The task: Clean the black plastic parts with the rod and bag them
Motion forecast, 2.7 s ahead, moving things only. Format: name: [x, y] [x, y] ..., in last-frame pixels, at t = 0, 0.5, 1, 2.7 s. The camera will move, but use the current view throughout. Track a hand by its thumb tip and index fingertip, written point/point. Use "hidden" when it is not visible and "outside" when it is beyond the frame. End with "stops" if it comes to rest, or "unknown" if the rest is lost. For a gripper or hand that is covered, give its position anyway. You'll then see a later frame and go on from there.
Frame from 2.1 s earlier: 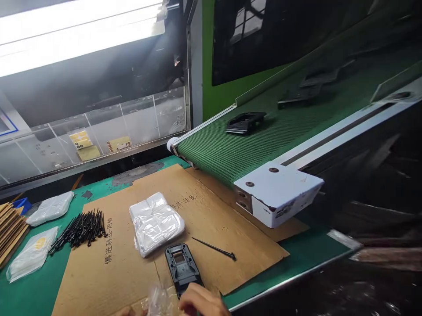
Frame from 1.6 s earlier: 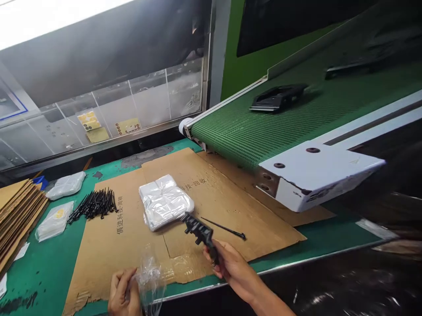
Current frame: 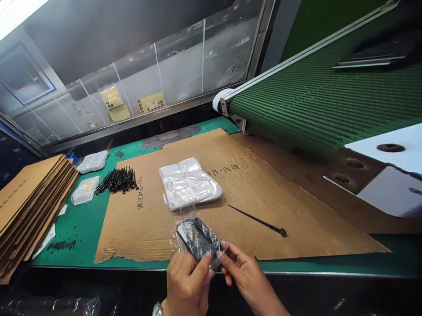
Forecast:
black plastic frame part: [199, 241] [202, 250] [199, 243] [168, 243]
clear plastic bag: [196, 241] [202, 252] [200, 246] [168, 247]
left hand: [204, 271]/[212, 253] [224, 296]/[228, 283] unknown
right hand: [214, 249]/[214, 249] [213, 243]/[218, 226] [212, 239]/[213, 233] [183, 265]/[191, 221]

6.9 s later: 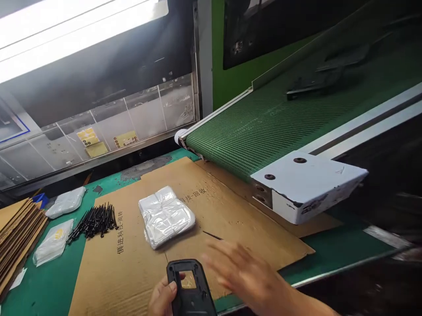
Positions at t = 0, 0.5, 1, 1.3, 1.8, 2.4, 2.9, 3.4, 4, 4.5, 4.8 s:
black plastic frame part: hidden [172, 298] [167, 303] [169, 303] outside outside outside outside outside outside outside
thin black rod: [221, 240] [216, 258] [205, 312] outside [199, 314] [202, 308] outside outside outside [207, 304] outside
right hand: [225, 254]/[208, 237] [215, 254]/[220, 271] [202, 302]/outside outside [202, 313]/outside outside outside outside outside [210, 305]/outside outside

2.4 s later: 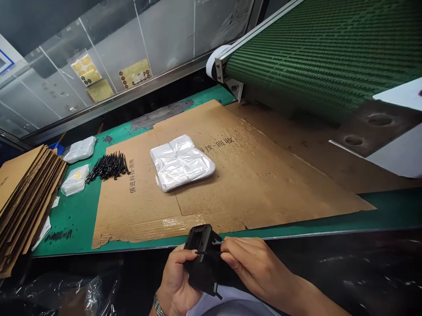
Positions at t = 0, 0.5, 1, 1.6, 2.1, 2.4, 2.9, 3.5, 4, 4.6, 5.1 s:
black plastic frame part: [203, 257] [201, 257] [200, 255] [207, 263] [211, 277] [220, 303] [220, 310] [214, 298] [211, 295] [213, 245] [206, 269]
thin black rod: [223, 245] [221, 257] [219, 269] [224, 254] [229, 243] [233, 278] [228, 288] [242, 291] outside [229, 279] [213, 251]
left hand: [200, 253]/[200, 248] [198, 255]/[197, 249] [198, 251]/[194, 246] [203, 258]/[199, 254] [209, 275]/[209, 255] [203, 292]/[212, 279] [205, 300]/[216, 290] [197, 284]/[206, 272] [194, 281]/[205, 270] [173, 226]/[190, 220] [197, 243]/[196, 234]
right hand: [225, 252]/[228, 266] [222, 271]/[237, 291] [222, 268]/[229, 289] [234, 280]/[241, 304] [232, 244]/[242, 267] [239, 274]/[244, 298] [233, 290]/[248, 313] [256, 291]/[267, 315] [261, 310]/outside [229, 265]/[222, 255] [219, 248]/[224, 268]

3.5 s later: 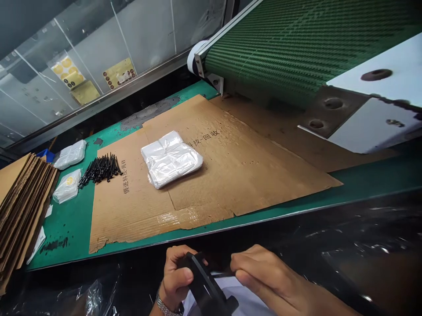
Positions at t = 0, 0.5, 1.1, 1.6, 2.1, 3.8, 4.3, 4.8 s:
black plastic frame part: [206, 284] [204, 283] [202, 234] [198, 257] [190, 253] [197, 183] hidden hidden
thin black rod: [228, 274] [240, 303] [215, 266] [199, 241] [212, 261] [241, 180] stops
left hand: [190, 274]/[198, 261] [187, 272]/[197, 260] [165, 221]/[181, 214] [188, 235]/[187, 226] [179, 232]/[178, 226] unknown
right hand: [239, 273]/[252, 294] [245, 289]/[261, 308] [216, 251]/[210, 244] [206, 237]/[213, 255] [221, 255]/[223, 275] [205, 195]/[194, 197] [164, 166]/[165, 169] [154, 160]/[161, 162]

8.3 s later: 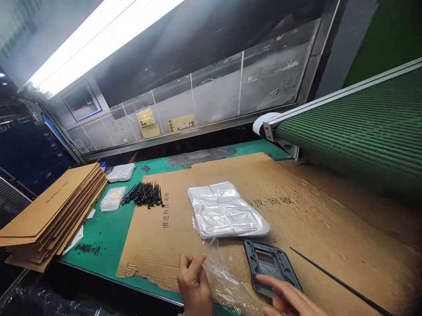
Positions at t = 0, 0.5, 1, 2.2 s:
black plastic frame part: [272, 269] [275, 276] hidden [259, 294]
clear plastic bag: [226, 281] [218, 272] [239, 279] [266, 302]
left hand: [196, 268]/[208, 259] [190, 252]/[196, 246] [213, 275]/[224, 267] unknown

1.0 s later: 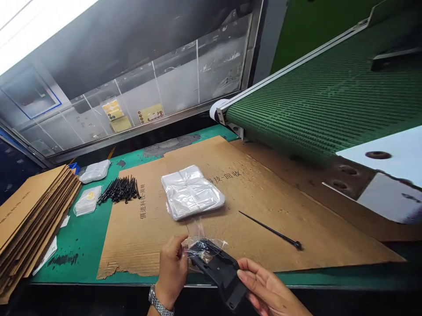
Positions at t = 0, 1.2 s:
clear plastic bag: [203, 246] [222, 258]

